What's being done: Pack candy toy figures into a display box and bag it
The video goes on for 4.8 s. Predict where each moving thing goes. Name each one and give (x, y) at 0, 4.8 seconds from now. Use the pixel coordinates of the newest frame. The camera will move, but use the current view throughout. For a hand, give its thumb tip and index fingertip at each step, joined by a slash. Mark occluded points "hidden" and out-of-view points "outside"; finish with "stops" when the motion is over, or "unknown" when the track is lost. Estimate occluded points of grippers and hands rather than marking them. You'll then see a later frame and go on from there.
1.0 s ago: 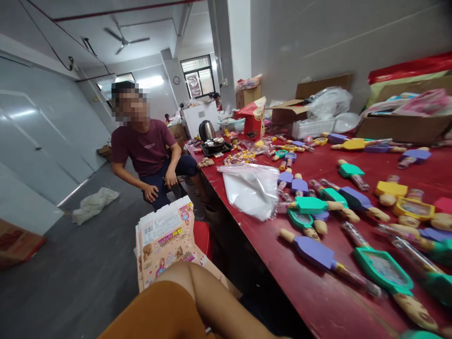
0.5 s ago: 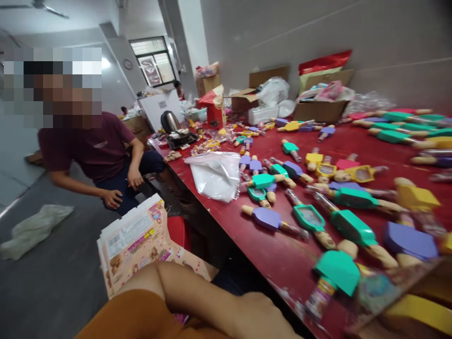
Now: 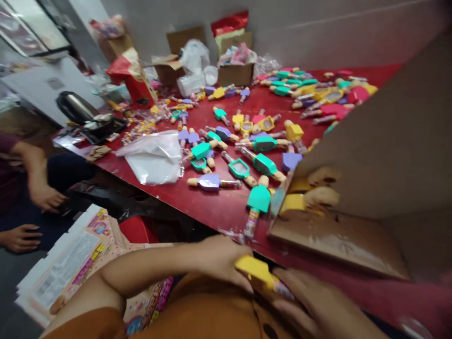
printed cardboard display box: (360, 202) (399, 185)
yellow candy toy figure: (260, 274) (309, 216)
green candy toy figure: (258, 200) (424, 212)
left hand: (251, 299)/(247, 270) (337, 281)/(345, 266)

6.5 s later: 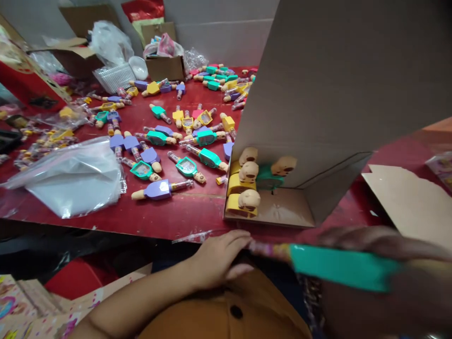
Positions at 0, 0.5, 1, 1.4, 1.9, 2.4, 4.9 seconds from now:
green candy toy figure: (339, 266) (285, 188) (269, 188) (272, 186) stops
green candy toy figure: (186, 168) (186, 168) (186, 168) (186, 168) (149, 160) (363, 230) (176, 212)
left hand: (256, 272)/(256, 244) (250, 243)/(250, 238) (251, 245)/(244, 245) (169, 168)/(183, 161) (165, 173)/(150, 155) (221, 218)/(215, 202) (180, 202)/(188, 188)
right hand: (420, 267)/(363, 247) (276, 182)/(294, 178) (259, 177)/(273, 179) (304, 220)/(314, 224) (267, 267)/(265, 260) (410, 229)/(371, 226) (221, 192)/(225, 177)

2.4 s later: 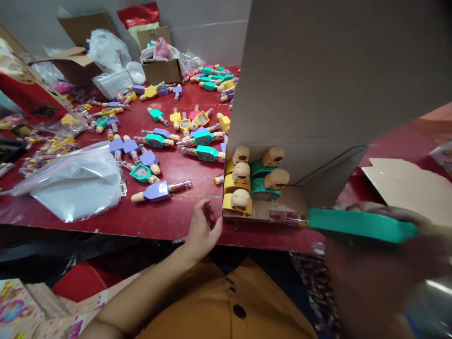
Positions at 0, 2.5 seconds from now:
green candy toy figure: (357, 226) (171, 214)
left hand: (219, 219)/(213, 203) (175, 204)/(184, 191)
right hand: (401, 224)/(365, 222) (215, 193)/(220, 178)

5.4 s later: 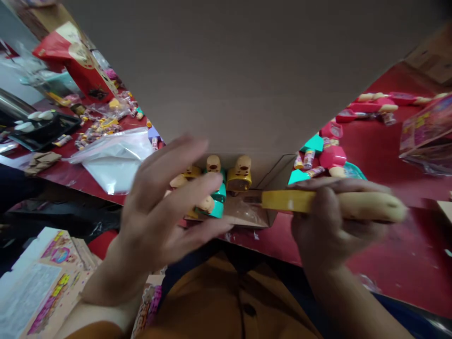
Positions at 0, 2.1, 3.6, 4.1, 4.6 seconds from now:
yellow candy toy figure: (300, 202) (243, 183) stops
purple candy toy figure: hidden (262, 217) (255, 208) stops
red candy toy figure: (333, 157) (333, 157) hidden (391, 296) (332, 182)
left hand: (207, 216)/(215, 186) (228, 200)/(223, 165) (253, 197)/(267, 182) (320, 303)/(328, 279) (258, 192)/(259, 165)
right hand: (315, 192)/(336, 198) (277, 210)/(274, 205) unknown

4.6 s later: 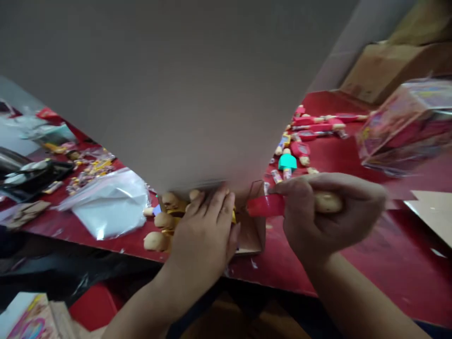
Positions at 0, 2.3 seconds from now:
red candy toy figure: (274, 204) (232, 203)
red candy toy figure: (299, 150) (296, 254)
left hand: (227, 220)/(226, 194) (237, 273)/(239, 241)
right hand: (267, 183)/(274, 186) (347, 206)/(334, 218)

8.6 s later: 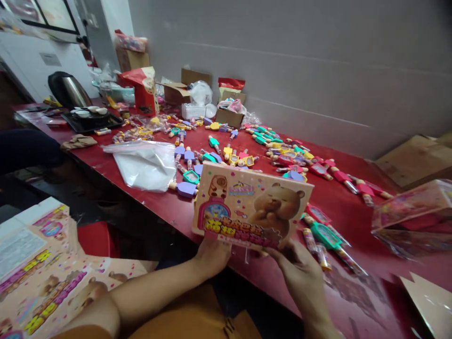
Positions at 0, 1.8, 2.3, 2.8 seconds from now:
printed cardboard display box: (251, 209) (248, 198) (251, 196) (243, 188)
right hand: (269, 242)/(277, 253) (261, 229)/(264, 243) (252, 199)/(248, 173) (237, 206)/(225, 180)

